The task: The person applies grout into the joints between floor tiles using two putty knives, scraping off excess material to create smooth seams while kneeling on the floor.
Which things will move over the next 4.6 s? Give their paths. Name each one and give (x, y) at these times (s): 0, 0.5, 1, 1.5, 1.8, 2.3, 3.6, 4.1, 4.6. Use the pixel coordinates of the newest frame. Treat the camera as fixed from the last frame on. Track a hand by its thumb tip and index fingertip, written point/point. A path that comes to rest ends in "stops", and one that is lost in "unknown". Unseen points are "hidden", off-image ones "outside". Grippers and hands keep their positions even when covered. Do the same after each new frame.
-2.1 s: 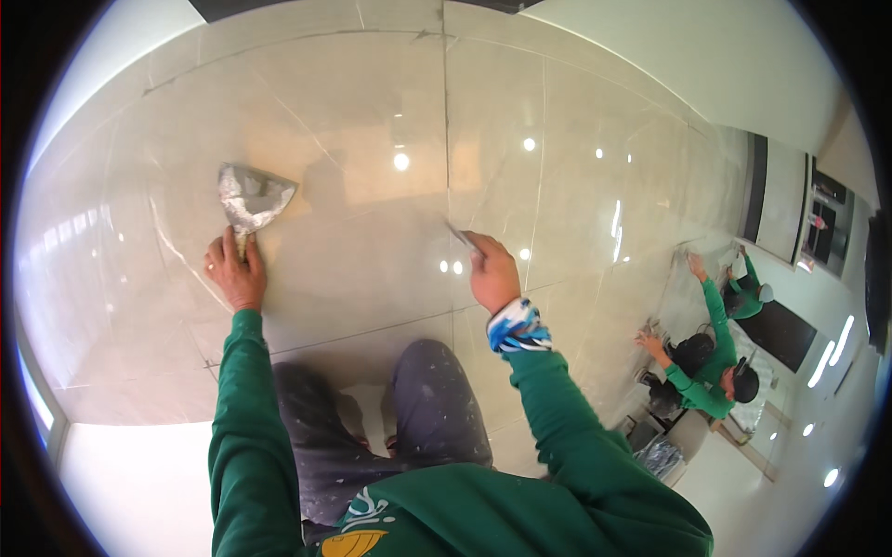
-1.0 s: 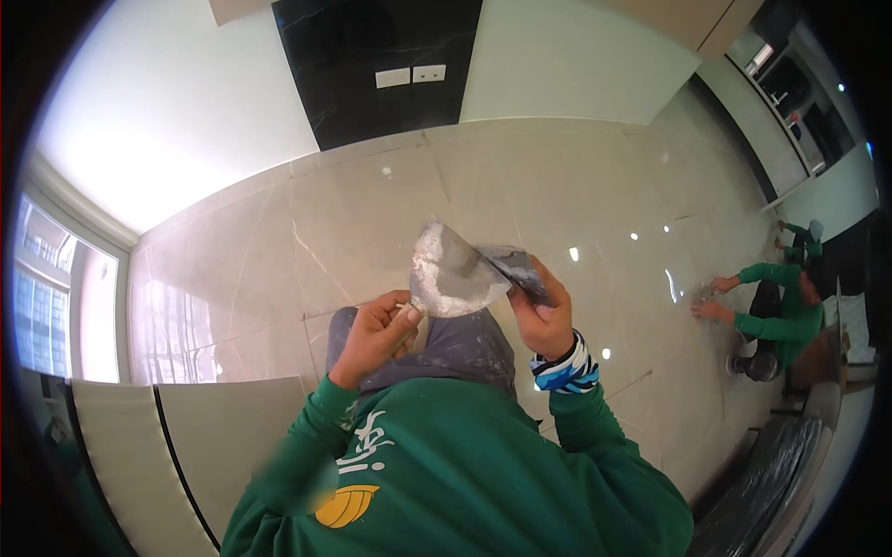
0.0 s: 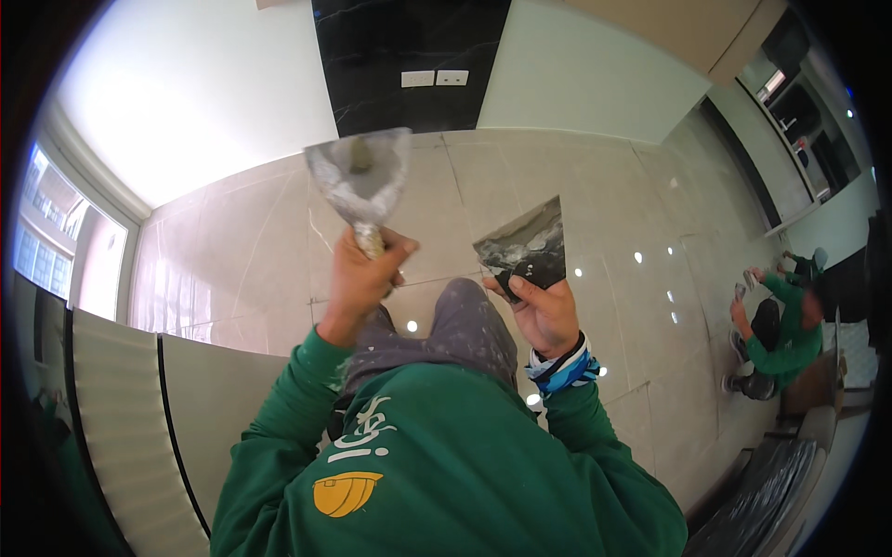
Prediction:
grout-covered putty knife with wooden handle: (361, 181) (260, 172) (451, 161) (450, 146) (316, 140) (247, 220) (318, 346) (349, 328) (455, 291)
left hand: (410, 245)/(398, 243) (307, 211)/(294, 211) (473, 238)/(453, 222) (470, 229)/(451, 210) (346, 195)/(334, 196) (268, 260)/(258, 260) (338, 382)/(316, 372) (350, 369)/(353, 359) (439, 356)/(454, 339)
right hand: (518, 281)/(516, 243) (522, 285)/(515, 245) (524, 287)/(513, 245) (524, 287)/(513, 248) (526, 290)/(517, 248) (527, 287)/(517, 244) (529, 284)/(513, 241) (523, 278)/(502, 251) (541, 257)/(502, 226)

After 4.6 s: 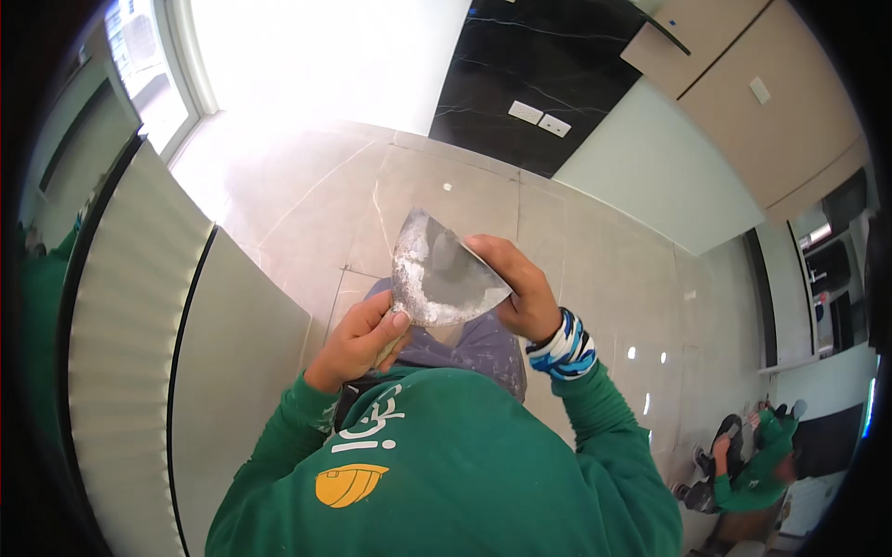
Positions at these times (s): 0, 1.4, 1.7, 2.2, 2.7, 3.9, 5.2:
grout-covered putty knife with wooden handle: (436, 277) (433, 259) (429, 253) (408, 254) (400, 288) stops
black flat scraper blade: hidden (526, 254) (474, 265) (520, 272) (527, 259) (512, 266) (520, 276)
left hand: (405, 315)/(423, 314) (418, 293)/(421, 294) (426, 291)/(426, 287) (409, 283)/(402, 280) (395, 308)/(387, 302) stops
right hand: (510, 281)/(481, 241) (537, 303)/(531, 257) (496, 296)/(472, 262) (519, 285)/(516, 278) (523, 266)/(525, 264) (506, 276)/(512, 271) (509, 284)/(516, 281)

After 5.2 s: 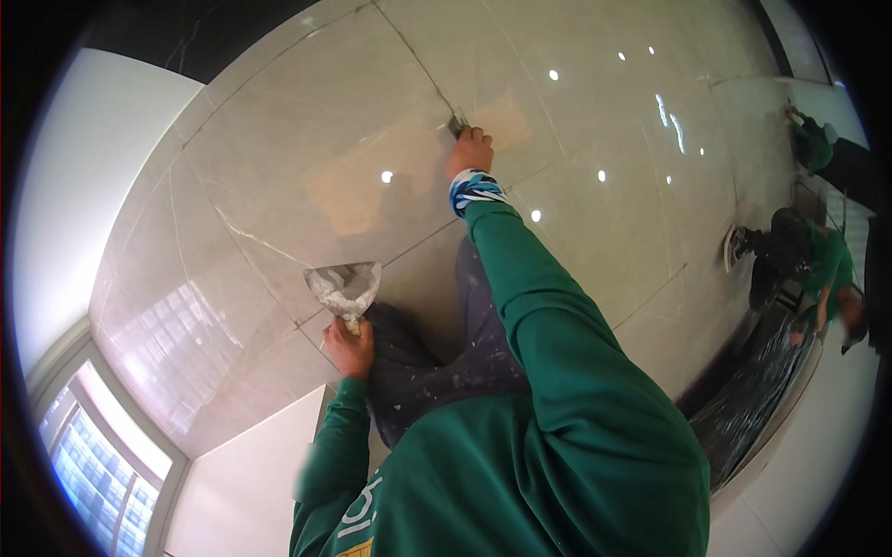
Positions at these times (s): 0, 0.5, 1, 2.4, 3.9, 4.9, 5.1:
grout-covered putty knife with wooden handle: (344, 290) (345, 286) (346, 287) (351, 295) (354, 309) (350, 302) (349, 300)
black flat scraper blade: (457, 127) (484, 151) (455, 157) (479, 77) (420, 101) (460, 125) (456, 128)
left hand: (361, 323)/(346, 318) (363, 317)/(350, 315) (361, 322)/(347, 317) (363, 327)/(349, 323) (363, 339)/(352, 338) (361, 331)/(350, 331) (361, 329)/(350, 329)
right hand: (452, 148)/(457, 136) (484, 165)/(486, 154) (457, 176)/(464, 158) (469, 85)/(474, 85) (446, 89)/(425, 99) (468, 124)/(459, 129) (474, 125)/(460, 129)

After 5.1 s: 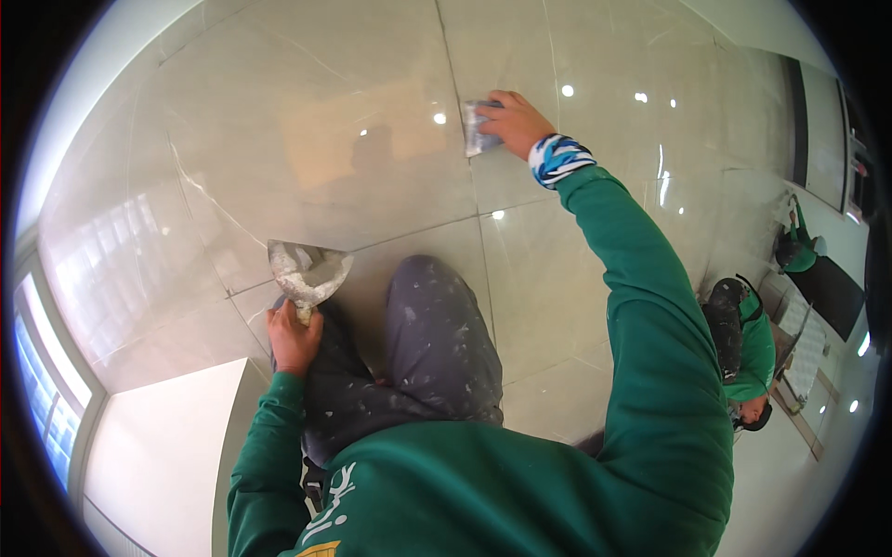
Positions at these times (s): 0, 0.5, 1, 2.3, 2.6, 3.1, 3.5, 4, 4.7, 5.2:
grout-covered putty knife with wooden handle: (307, 274) (318, 255) (309, 393) (317, 418) (272, 396) (285, 390) (228, 358) (139, 379) (50, 282) (104, 381)
black flat scraper blade: (482, 127) (469, 237) (387, 422) (409, 433) (466, 430) (335, 471) (378, 501) (254, 314) (195, 111) (388, 58)
left hand: (312, 310)/(301, 307) (324, 299)/(317, 293) (311, 435)/(310, 415) (306, 442)/(303, 427) (293, 432)/(284, 406) (259, 388)/(252, 397) (229, 400)/(239, 373) (157, 433)/(163, 387) (84, 302)/(79, 293) (121, 393)/(109, 387)
right hand: (502, 131)/(486, 129) (464, 252)/(460, 230) (407, 423)/(370, 433) (399, 450)/(396, 430) (446, 444)/(432, 421) (366, 480)/(317, 467) (363, 492)/(335, 481) (331, 336)/(255, 305) (191, 141)/(203, 126) (395, 56)/(396, 60)

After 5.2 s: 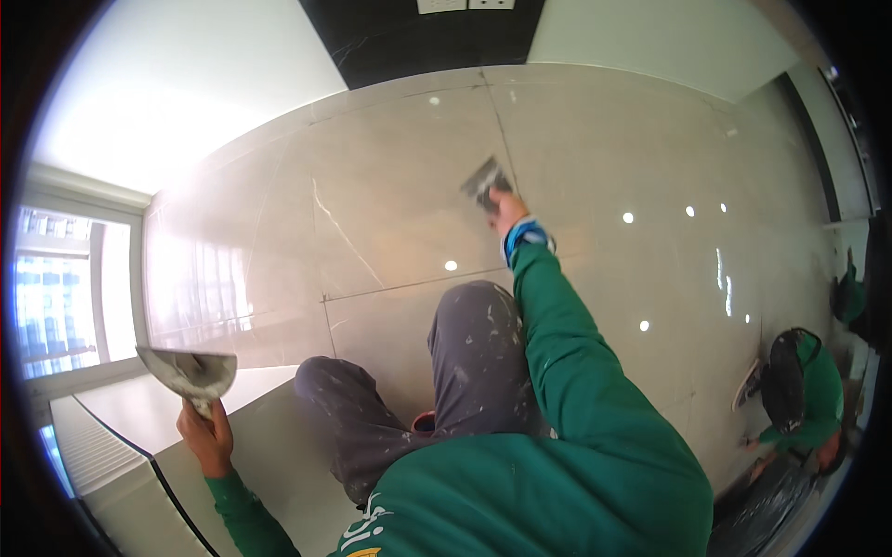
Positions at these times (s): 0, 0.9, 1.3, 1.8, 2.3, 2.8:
grout-covered putty knife with wooden handle: (191, 376) (160, 374) (115, 340) outside (402, 24) outside
black flat scraper blade: (488, 185) (473, 215) (525, 226) (606, 142) outside (557, 134)
left hand: (206, 394)/(193, 384) (191, 396)/(186, 389) (155, 350)/(160, 349) (392, 44)/(386, 51) (429, 62)/(424, 63) (338, 29)/(332, 41)
right hand: (494, 183)/(494, 187) (471, 216)/(473, 225) (529, 231)/(520, 228) (625, 151)/(602, 140) (534, 12)/outside (567, 150)/(561, 139)

